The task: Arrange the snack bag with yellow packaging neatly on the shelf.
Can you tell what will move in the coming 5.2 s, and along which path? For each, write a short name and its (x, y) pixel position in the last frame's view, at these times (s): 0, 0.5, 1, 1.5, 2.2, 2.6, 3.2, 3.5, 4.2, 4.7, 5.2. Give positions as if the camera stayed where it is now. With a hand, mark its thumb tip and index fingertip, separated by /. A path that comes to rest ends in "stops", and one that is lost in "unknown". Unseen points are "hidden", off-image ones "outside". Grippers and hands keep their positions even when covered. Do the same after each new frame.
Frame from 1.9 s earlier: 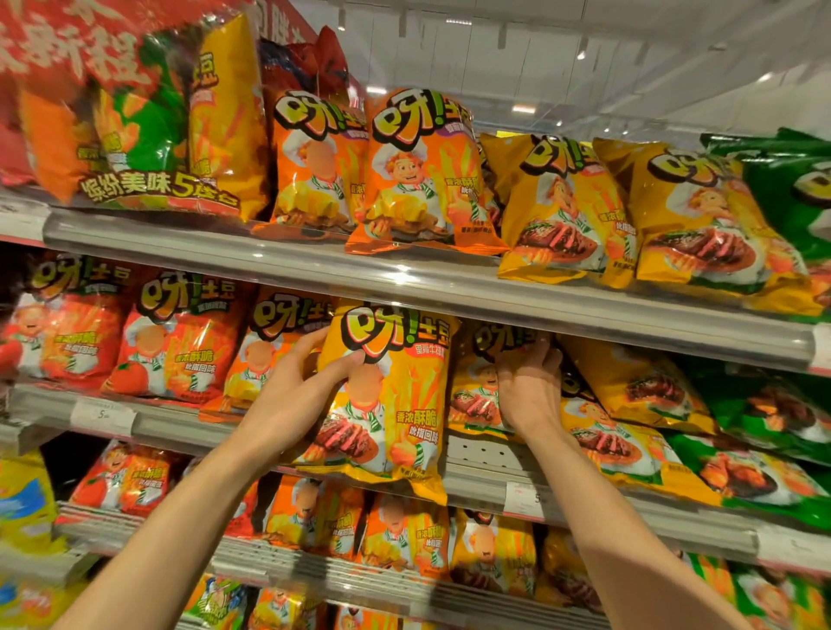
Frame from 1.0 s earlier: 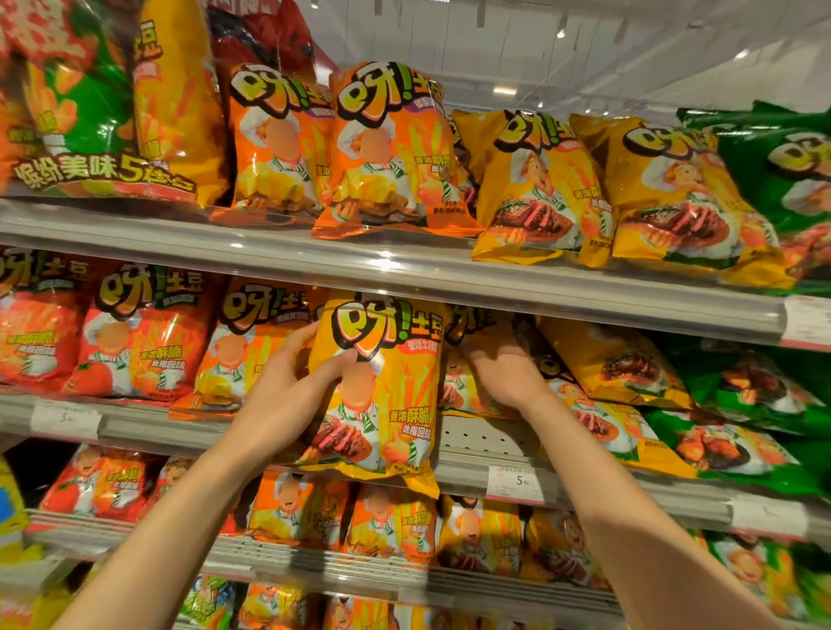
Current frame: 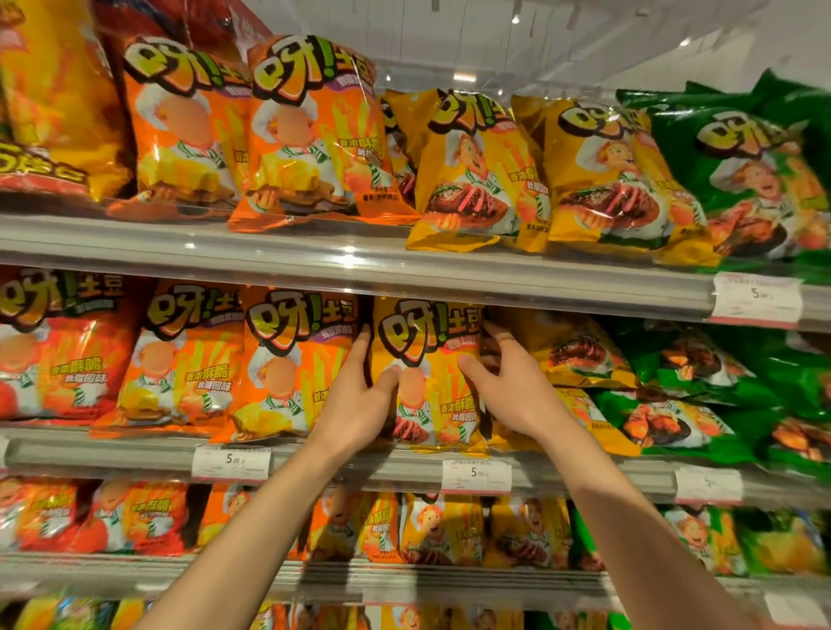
yellow potato stick bag: (574, 349) (574, 349) (574, 349) (574, 349) (568, 352) (571, 353) (567, 355) (573, 354) (581, 409) (510, 426) (436, 408)
yellow potato stick bag: (578, 422) (578, 422) (578, 422) (578, 422) (578, 422) (578, 422) (578, 422) (578, 422) hidden hidden (517, 396)
left hand: (396, 362)/(365, 322) (390, 444)/(390, 413) (499, 460)/(495, 439) (594, 358)/(539, 343) (562, 331)/(516, 336) (553, 341)/(518, 327) (546, 378)/(506, 330) (571, 325)/(549, 328) (608, 395)/(530, 352) (519, 399)/(453, 350) (431, 386)/(356, 342)
right hand: (461, 352)/(485, 317) (532, 457)/(528, 436) (644, 487)/(625, 459) (672, 419)/(658, 393) (658, 378)/(655, 350) (644, 378)/(639, 360) (637, 372)/(638, 351) (617, 385)/(612, 358) (642, 379)/(637, 360) (591, 411)/(593, 368) (508, 374)/(557, 355)

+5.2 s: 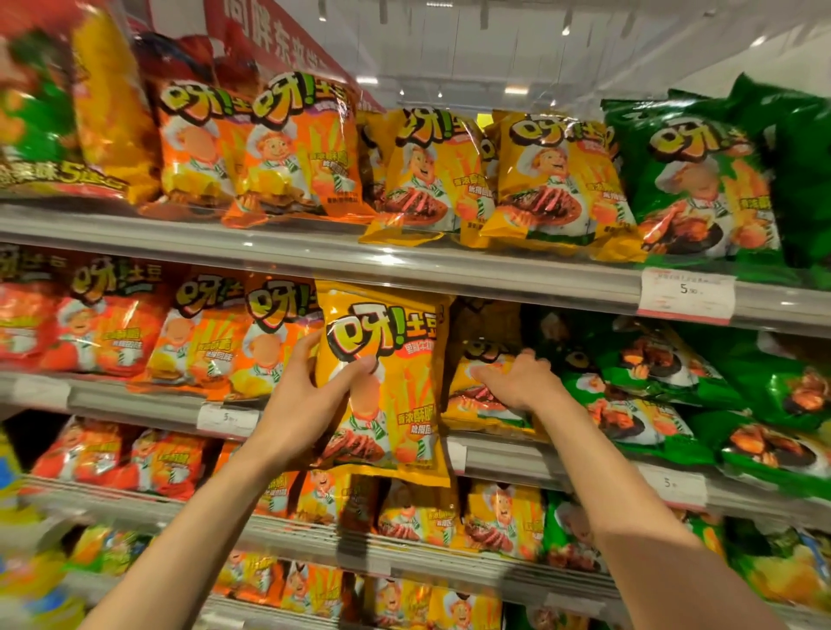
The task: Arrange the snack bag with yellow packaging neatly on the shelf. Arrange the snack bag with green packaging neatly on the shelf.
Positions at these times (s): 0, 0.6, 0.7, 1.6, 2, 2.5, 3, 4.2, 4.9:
yellow potato stick bag: (383, 381) (386, 377) (392, 379) (446, 387) (488, 370) (488, 368) (489, 368) (469, 362) (469, 362)
yellow potato stick bag: (483, 386) (486, 360) (490, 360) (515, 355) hidden hidden hidden hidden hidden
left hand: (368, 356)/(322, 321) (371, 350)/(330, 319) (378, 351)/(334, 318) (446, 364)/(397, 323) (454, 344)/(425, 308) (426, 381)/(387, 328) (404, 390)/(385, 345) (648, 399)/(604, 374) (663, 359)/(597, 334)
right hand: (471, 363)/(528, 351) (481, 351)/(519, 329) (480, 355)/(528, 331) (519, 347)/(521, 342) (522, 339)/(539, 321) (463, 385)/(532, 337) (477, 401)/(518, 357) (783, 472)/(775, 453) (754, 381)/(795, 348)

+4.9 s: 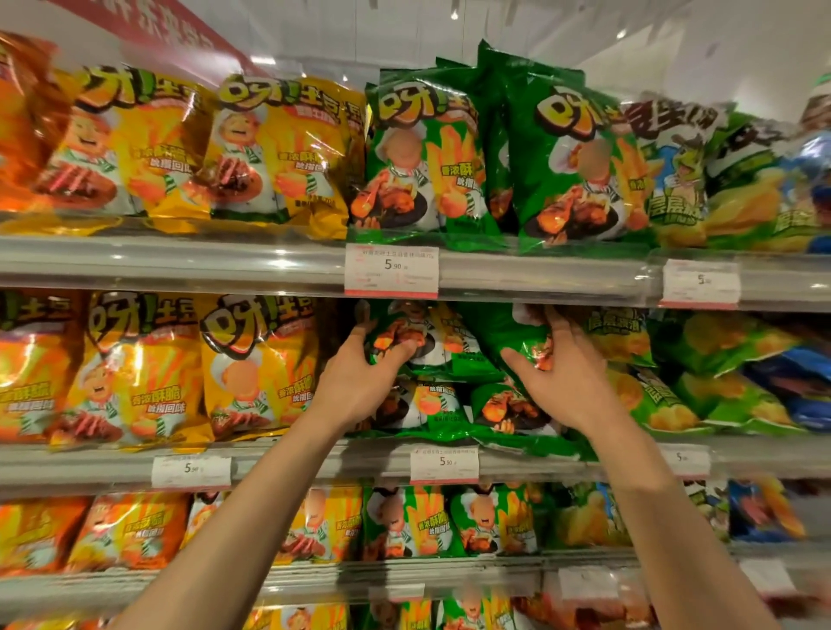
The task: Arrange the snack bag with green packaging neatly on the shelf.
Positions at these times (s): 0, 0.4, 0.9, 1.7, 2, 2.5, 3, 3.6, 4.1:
dark green potato stick bag: (418, 340) (419, 343) (379, 361) (338, 401) (280, 398) (254, 392) (256, 397) (257, 400) (373, 369)
dark green potato stick bag: (418, 409) (418, 409) (418, 409) (406, 398) (402, 395) (389, 364) (393, 362) (395, 346) hidden
left hand: (412, 338)/(372, 318) (403, 337)/(369, 317) (345, 367)/(328, 336) (311, 353)/(278, 323) (259, 363)/(234, 336) (226, 354)/(205, 333) (231, 363)/(209, 339) (237, 374)/(210, 351) (356, 333)/(336, 333)
right hand: (505, 350)/(548, 313) (506, 345)/(552, 319) (452, 341)/(466, 323) (370, 377)/(384, 350) (374, 347)/(418, 346) (361, 344)/(407, 352) (362, 363)/(437, 332) (367, 338)/(419, 336) (401, 325)/(429, 316)

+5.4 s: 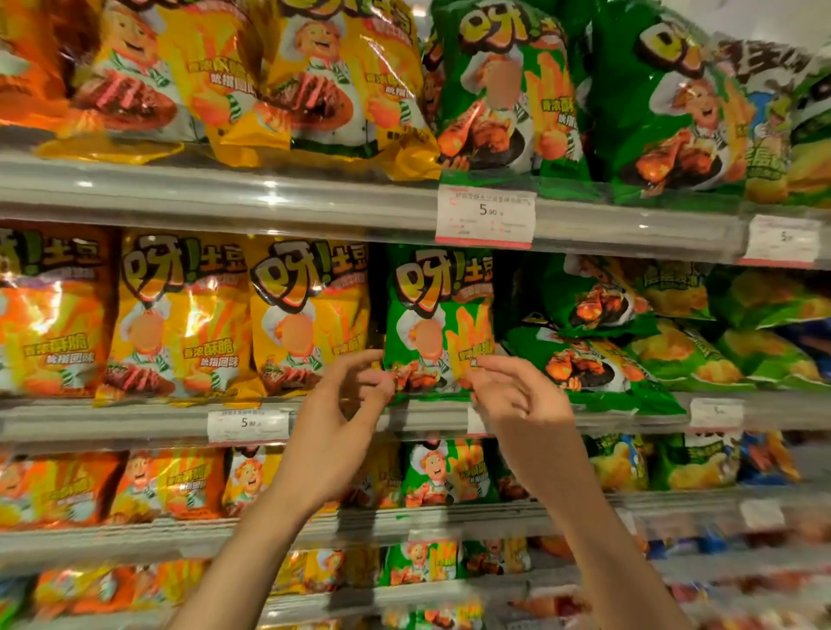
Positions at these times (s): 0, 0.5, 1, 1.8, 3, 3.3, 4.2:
dark green potato stick bag: (595, 296) (595, 296) (595, 296) (595, 310) (472, 352) (455, 346) (457, 346)
dark green potato stick bag: (591, 370) (591, 370) (591, 370) (591, 370) (566, 358) (569, 336) (539, 309)
left hand: (386, 382)/(384, 353) (491, 410)/(492, 394) (623, 292)/(549, 262) (605, 286)/(549, 254) (489, 321)/(440, 270) (471, 312)/(414, 258) (469, 314)/(419, 266)
right hand: (472, 379)/(470, 367) (630, 418)/(615, 410) (705, 349)/(691, 337) (684, 266)/(650, 279) (538, 326)/(577, 307) (561, 322)/(587, 288) (523, 310)/(570, 279)

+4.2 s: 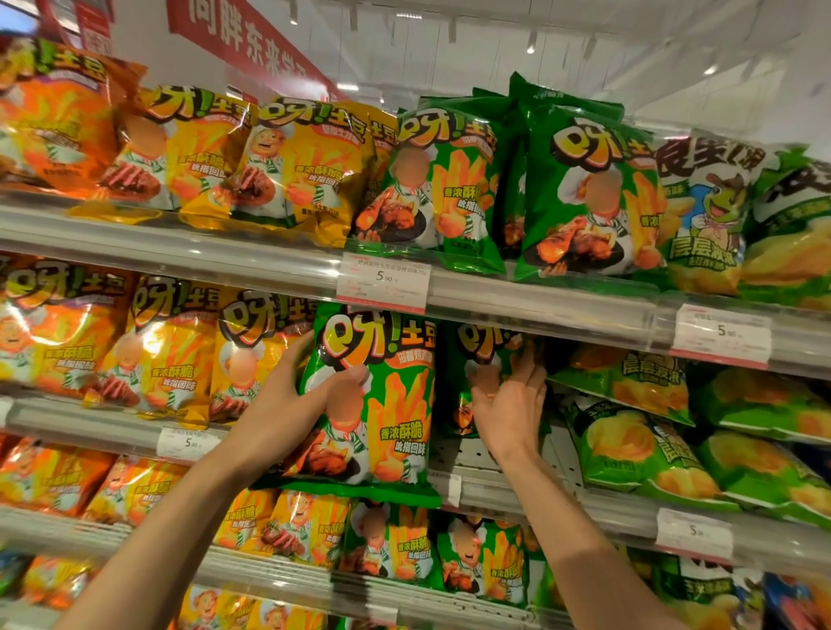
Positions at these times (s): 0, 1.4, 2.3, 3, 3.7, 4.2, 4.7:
dark green potato stick bag: (370, 400) (509, 394) (497, 397) stops
light green wavy chip bag: (630, 378) (630, 378) (630, 378) (630, 378) (630, 378) (649, 385) (664, 419)
left hand: (360, 368)/(329, 320) (489, 393)/(460, 341) (388, 392)/(376, 349) (444, 481)/(445, 460) (647, 420)/(624, 387) (650, 364)/(598, 337) (694, 425)/(595, 367)
right hand: (473, 378)/(530, 353) (529, 382)/(559, 358) (478, 401)/(534, 350) (588, 528)/(579, 521) (747, 438)/(748, 412) (746, 433)/(738, 412) (714, 390)/(711, 377)

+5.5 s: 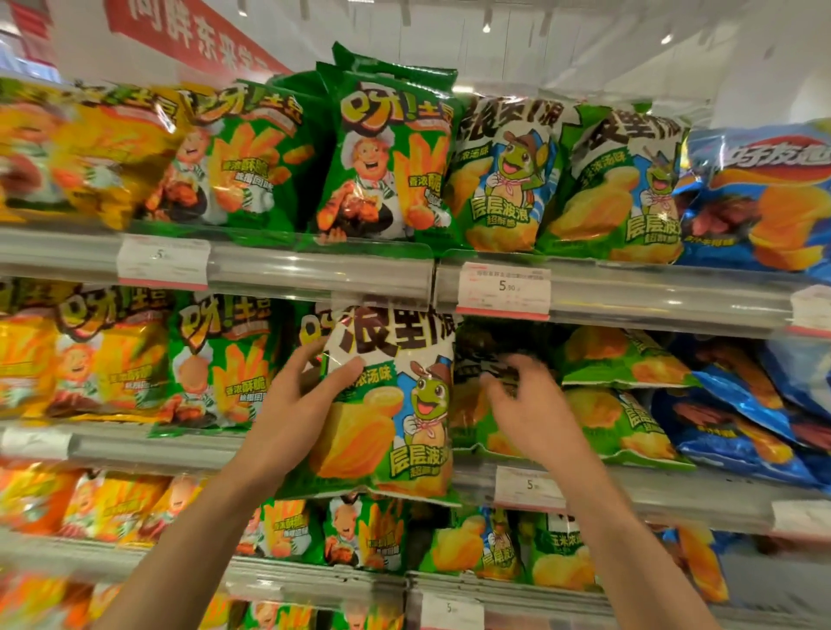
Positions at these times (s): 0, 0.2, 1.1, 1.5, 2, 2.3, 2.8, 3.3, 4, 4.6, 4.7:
light green wavy chip bag: (383, 403) (366, 397) (361, 398) (436, 401) (474, 381) stops
light green wavy chip bag: (491, 403) (483, 404) (471, 364) hidden hidden hidden hidden hidden hidden hidden hidden
light green wavy chip bag: (621, 360) (621, 360) (621, 360) (621, 360) (621, 360) (621, 360) (621, 360) (621, 360) (622, 371) (632, 417) (627, 422)
left hand: (358, 358)/(339, 335) (336, 350)/(318, 328) (329, 350)/(310, 325) (407, 366)/(384, 335) (457, 351)/(434, 324) (459, 366)/(423, 331) (444, 448)/(442, 424) (592, 409)/(567, 387) (613, 357)/(576, 333) (650, 360)/(575, 345) (644, 371)/(580, 343)
right hand: (484, 371)/(498, 354) (457, 371)/(503, 358) (465, 384)/(522, 345) (503, 353)/(500, 347) (490, 401)/(516, 351) (491, 401)/(511, 361) (581, 501)/(569, 484) (734, 458)/(716, 443) (734, 405)/(707, 398) (704, 416)/(698, 385) (703, 430)/(692, 386)

